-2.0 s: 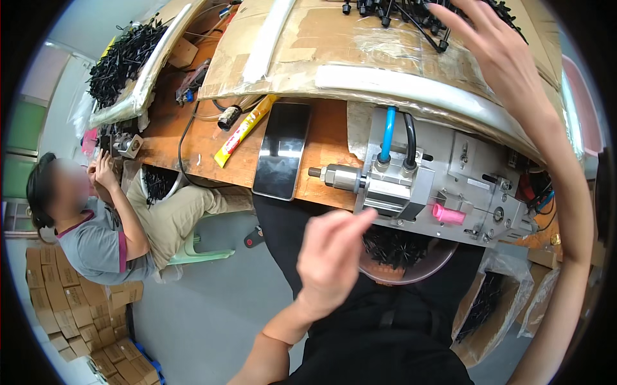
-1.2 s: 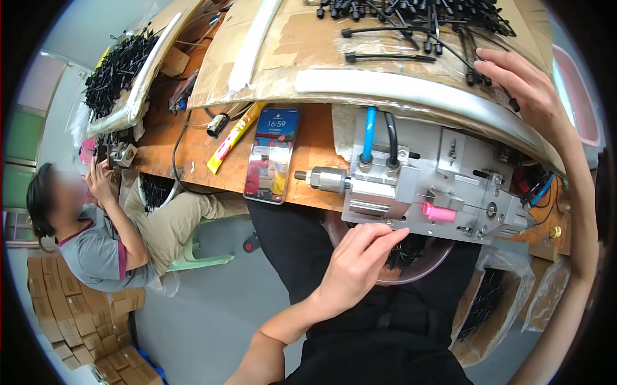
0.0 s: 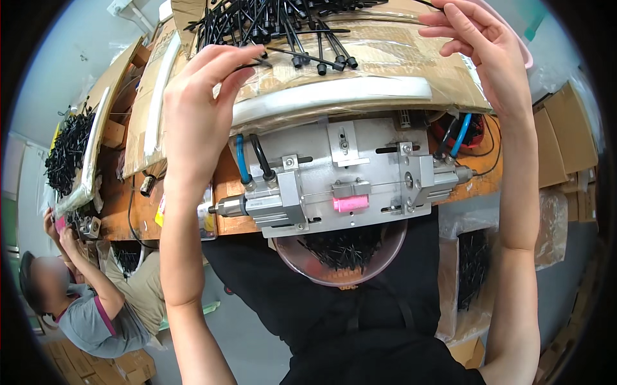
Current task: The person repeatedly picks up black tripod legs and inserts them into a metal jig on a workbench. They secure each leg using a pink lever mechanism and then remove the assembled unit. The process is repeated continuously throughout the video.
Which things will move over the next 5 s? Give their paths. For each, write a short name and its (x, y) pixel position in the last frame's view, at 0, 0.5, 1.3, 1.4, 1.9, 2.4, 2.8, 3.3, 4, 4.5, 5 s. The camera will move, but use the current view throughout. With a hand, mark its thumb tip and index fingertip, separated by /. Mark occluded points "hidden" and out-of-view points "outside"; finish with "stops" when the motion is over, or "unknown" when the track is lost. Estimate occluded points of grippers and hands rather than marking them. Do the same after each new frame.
black tripod leg: (430, 5) (335, 193) hidden hidden hidden hidden hidden hidden hidden hidden hidden
black tripod leg: (253, 64) (254, 67) (201, 100) (291, 214) (352, 183) (352, 209) hidden hidden hidden hidden hidden
black tripod leg: hidden hidden (384, 151) (481, 114) (495, 138) (358, 203) (352, 197) (348, 203) hidden hidden hidden
black tripod leg: hidden hidden hidden hidden hidden hidden (306, 64) (277, 77) (353, 184) hidden hidden
black tripod leg: hidden hidden hidden hidden hidden hidden hidden (367, 40) (481, 114) (354, 200) hidden
black tripod leg: hidden hidden hidden hidden hidden hidden hidden hidden (309, 57) (313, 49) (342, 181)
left hand: (250, 70)/(256, 54) (237, 90)/(248, 76) (219, 150)/(203, 116) (298, 221)/(282, 170) (348, 239)/(354, 198) (329, 69)/(314, 52) (319, 76)/(313, 66) (279, 95)/(274, 71) (350, 242)/(357, 198) (306, 79)/(311, 69) (343, 247)/(345, 197)
right hand: (449, 6)/(434, 7) (408, 57)/(410, 47) (404, 139)/(378, 122) (463, 118)/(446, 87) (476, 176)/(483, 152) (357, 245)/(360, 208) (355, 243)/(352, 203) (377, 45)/(367, 34) (453, 179)/(466, 163) (356, 240)/(354, 203) (339, 47)/(347, 44)

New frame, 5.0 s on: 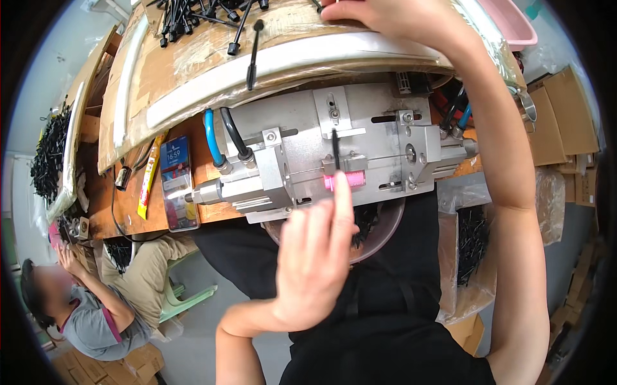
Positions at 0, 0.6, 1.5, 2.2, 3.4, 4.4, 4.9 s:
black tripod leg: (335, 154) (339, 158) (343, 164) (348, 197) hidden hidden hidden
black tripod leg: (318, 5) (375, 13) (493, 66) (354, 173) (337, 179) hidden hidden
black tripod leg: hidden (266, 15) (266, 15) (291, 11) hidden (345, 158) hidden
black tripod leg: hidden hidden hidden hidden outside (401, 203) (349, 171)
left hand: (339, 229)/(340, 174) (348, 193)/(344, 137) (342, 230)/(347, 186) (276, 34)/(277, 25) outside (343, 228)/(346, 179) (331, 241)/(328, 190)
right hand: (328, 2)/(337, 1) outside (521, 122)/(505, 89) (357, 223)/(360, 187) (331, 8)/outside (391, 209)/(394, 181) (353, 224)/(349, 183)

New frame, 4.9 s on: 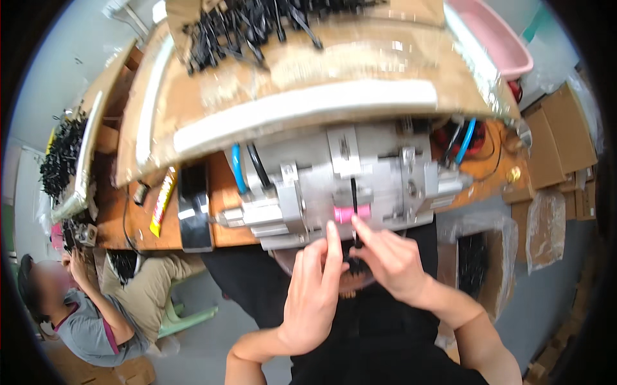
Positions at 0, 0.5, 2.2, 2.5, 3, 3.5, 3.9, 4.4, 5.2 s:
black tripod leg: hidden hidden (275, 82) (312, 173) (350, 193) (349, 185) hidden hidden hidden
black tripod leg: hidden hidden hidden hidden (454, 93) (355, 212) (355, 208) hidden hidden
black tripod leg: hidden hidden hidden hidden hidden hidden (315, 76) (357, 198) hidden
left hand: (338, 266)/(337, 221) (316, 56)/(313, 47) (287, 91)/(281, 83) (326, 247)/(325, 201) (348, 249)/(358, 207) (353, 60)/(347, 45) (297, 104)/(312, 80) (347, 257)/(359, 212) (367, 50)/(364, 38)
right hand: (357, 251)/(355, 214) outside (360, 248)/(357, 215) (376, 83)/(356, 54) (434, 122)/(437, 100) (357, 247)/(358, 218) (355, 246)/(357, 216) (398, 30)/(388, 16) (355, 249)/(355, 216)

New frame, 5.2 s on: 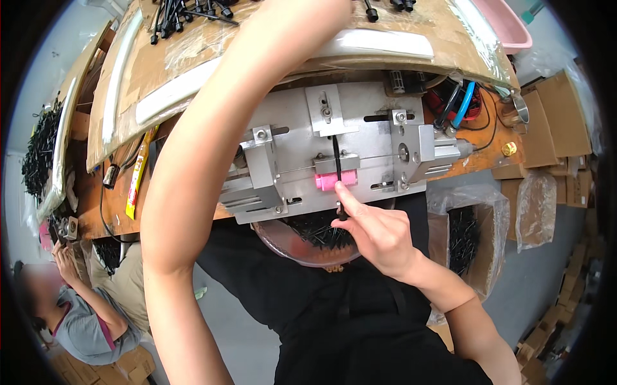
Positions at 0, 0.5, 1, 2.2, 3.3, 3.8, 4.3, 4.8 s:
black tripod leg: hidden (247, 40) (341, 156) hidden hidden hidden hidden hidden
black tripod leg: hidden hidden hidden hidden (472, 74) (338, 172) hidden hidden
black tripod leg: hidden hidden hidden hidden (254, 23) (260, 17) (337, 160) (347, 183)
left hand: (351, 3)/outside (232, 100)/(249, 65) (335, 223)/(346, 173) (313, 21)/(317, 10) (338, 221)/(341, 170) (250, 51)/(259, 33) (335, 224)/(341, 175) (279, 16)/outside
right hand: (340, 222)/(340, 184) (392, 1)/outside unknown

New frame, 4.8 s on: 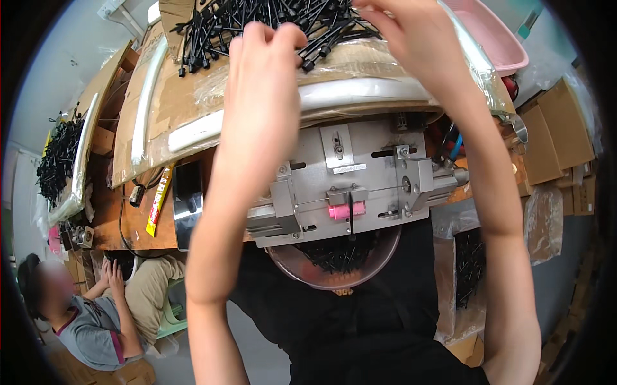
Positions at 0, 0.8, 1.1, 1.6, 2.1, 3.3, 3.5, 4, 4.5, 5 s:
black tripod leg: hidden hidden (447, 184) (345, 207) hidden hidden hidden hidden hidden hidden
black tripod leg: hidden (226, 81) (226, 81) (239, 82) (344, 197) hidden hidden hidden hidden hidden
black tripod leg: hidden hidden hidden hidden hidden (353, 206) (336, 193) hidden hidden hidden
black tripod leg: hidden hidden hidden hidden hidden (279, 99) (342, 204) (343, 193) hidden hidden
black tripod leg: hidden hidden hidden hidden hidden (301, 78) (301, 78) (301, 78) (273, 88) (343, 192)
left hand: (289, 66)/(300, 49) (348, 247)/(349, 213) (340, 241)/(346, 200) (208, 116)/(217, 100) (341, 254)/(348, 215) (266, 176)/(274, 109) (334, 251)/(338, 210) (341, 243)/(347, 200) (256, 117)/(265, 91) (347, 248)/(349, 210)
right hand: (369, 19)/(357, 3) (496, 14)/(475, 4) (434, 213)/(441, 169) (347, 250)/(344, 215) (330, 25)/(344, 20) (353, 255)/(358, 216) (379, 247)/(394, 201) (394, 218)/(406, 176) (359, 45)/(361, 47) (494, 77)/(485, 43)

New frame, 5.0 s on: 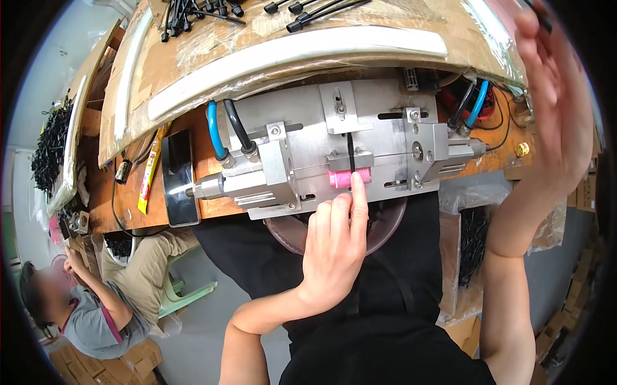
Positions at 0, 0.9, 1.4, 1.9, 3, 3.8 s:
black tripod leg: hidden (330, 31) (351, 154) hidden hidden hidden
black tripod leg: hidden hidden hidden hidden (314, 8) (315, 24)
left hand: (353, 219)/(357, 176) (298, 101)/(328, 60) (346, 218)/(354, 171) (280, 4)/outside (346, 205)/(359, 157) (274, 67)/(299, 38)
right hand: (529, 44)/(516, 10) (372, 207)/(375, 159) outside (366, 228)/(363, 195) (427, 4)/outside unknown

